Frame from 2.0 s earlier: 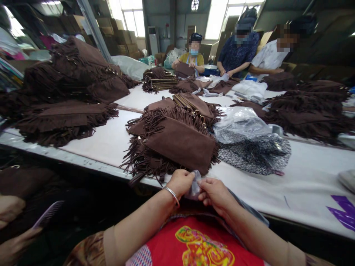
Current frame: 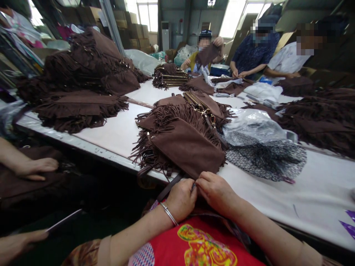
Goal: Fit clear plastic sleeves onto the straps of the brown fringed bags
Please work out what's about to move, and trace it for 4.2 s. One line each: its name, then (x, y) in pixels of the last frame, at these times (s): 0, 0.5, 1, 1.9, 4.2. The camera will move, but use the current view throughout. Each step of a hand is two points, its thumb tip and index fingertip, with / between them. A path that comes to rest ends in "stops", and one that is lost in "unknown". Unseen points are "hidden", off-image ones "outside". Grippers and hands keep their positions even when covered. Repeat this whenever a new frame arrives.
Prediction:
clear plastic sleeve: (195, 187) (198, 190) (200, 191) (200, 192) (229, 202)
left hand: (195, 187)/(196, 192) (203, 187)/(199, 195) (203, 189)/(200, 194) (203, 191)/(203, 201) (206, 178)/(206, 186)
right hand: (199, 187)/(200, 191) (202, 190)/(205, 195) (213, 197)/(204, 191) (207, 189)/(206, 195) (304, 178)/(299, 181)

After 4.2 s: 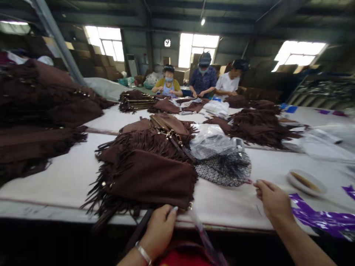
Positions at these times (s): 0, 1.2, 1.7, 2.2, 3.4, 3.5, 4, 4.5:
brown fringed bag: (154, 180) (153, 184) (153, 184) (153, 185) (150, 188) stops
clear plastic sleeve: (201, 231) (199, 250) (199, 250) (175, 226) (174, 229) (174, 229) (171, 252) (172, 254)
left hand: (176, 209)/(177, 219) (172, 229)/(172, 231) (171, 228)/(170, 230) (173, 222)/(173, 236) (174, 233)/(172, 255) (175, 232)/(173, 257) (172, 230)/(175, 241) (170, 229)/(169, 236)
right hand: (253, 180)/(251, 183) (173, 220)/(181, 230) (178, 227)/(179, 233) (178, 226)/(177, 233) (176, 227)/(181, 237) (176, 227)/(180, 237) (177, 229)/(187, 244) (177, 229)/(184, 244)

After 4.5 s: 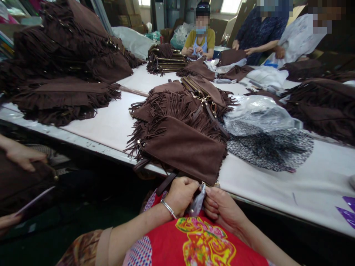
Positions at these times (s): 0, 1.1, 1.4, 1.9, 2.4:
clear plastic sleeve: (198, 202) (199, 199) (200, 198) (201, 198) (207, 203)
left hand: (199, 184)/(197, 189) (199, 183)/(199, 189) (203, 188)/(207, 194) (200, 192)/(204, 186) (205, 204)/(211, 202)

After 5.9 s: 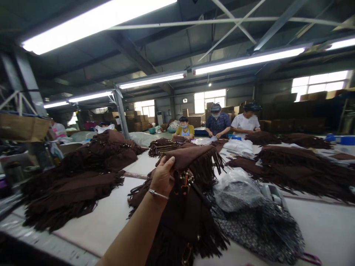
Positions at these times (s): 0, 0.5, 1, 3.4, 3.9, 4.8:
brown fringed bag: (190, 158) (171, 194) (170, 194) (173, 191) stops
left hand: (176, 158)/(174, 152) (184, 206)/(179, 206) (169, 200)/(166, 201) (201, 251)/(201, 255) (197, 252)/(199, 256) (201, 254)/(202, 256)

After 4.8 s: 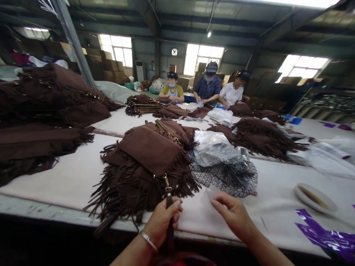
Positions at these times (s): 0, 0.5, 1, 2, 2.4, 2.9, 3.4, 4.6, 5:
brown fringed bag: (153, 150) (152, 153) (155, 155) (153, 153) (151, 152) (148, 153) (148, 151) (148, 153) (146, 154)
clear plastic sleeve: (210, 202) (189, 217) (199, 243) (201, 245) (197, 238) (183, 204) (176, 200) (178, 198) (176, 218)
left hand: (180, 203)/(179, 202) (182, 207)/(182, 211) (180, 203)/(179, 202) (183, 206)/(185, 209) (169, 179)/(170, 184) (167, 184)/(170, 188) (167, 183)/(169, 186) (164, 187)/(169, 188) (177, 193)/(180, 196)
right hand: (213, 200)/(215, 209) (193, 212)/(199, 219) (197, 236)/(204, 244) (191, 219)/(190, 215) (187, 209)/(188, 211) (171, 181)/(172, 183) (166, 175)/(169, 174) (169, 187)/(171, 192) (163, 188)/(166, 192)

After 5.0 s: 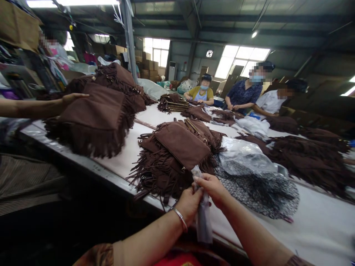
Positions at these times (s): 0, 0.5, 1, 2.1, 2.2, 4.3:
brown fringed bag: (181, 146) (183, 147) (182, 149) (181, 151) (180, 150) (175, 150)
clear plastic sleeve: (202, 207) (192, 200) (191, 200) (185, 195) (185, 195) hidden
left hand: (206, 186)/(206, 190) (198, 198)/(197, 205) (190, 200)/(193, 214) (188, 207)/(189, 214) (187, 206)/(191, 213) unknown
right hand: (194, 178)/(195, 182) (197, 174)/(199, 173) (195, 177)/(196, 180) (187, 201)/(186, 203) (187, 201)/(183, 202) (289, 183)/(286, 185)

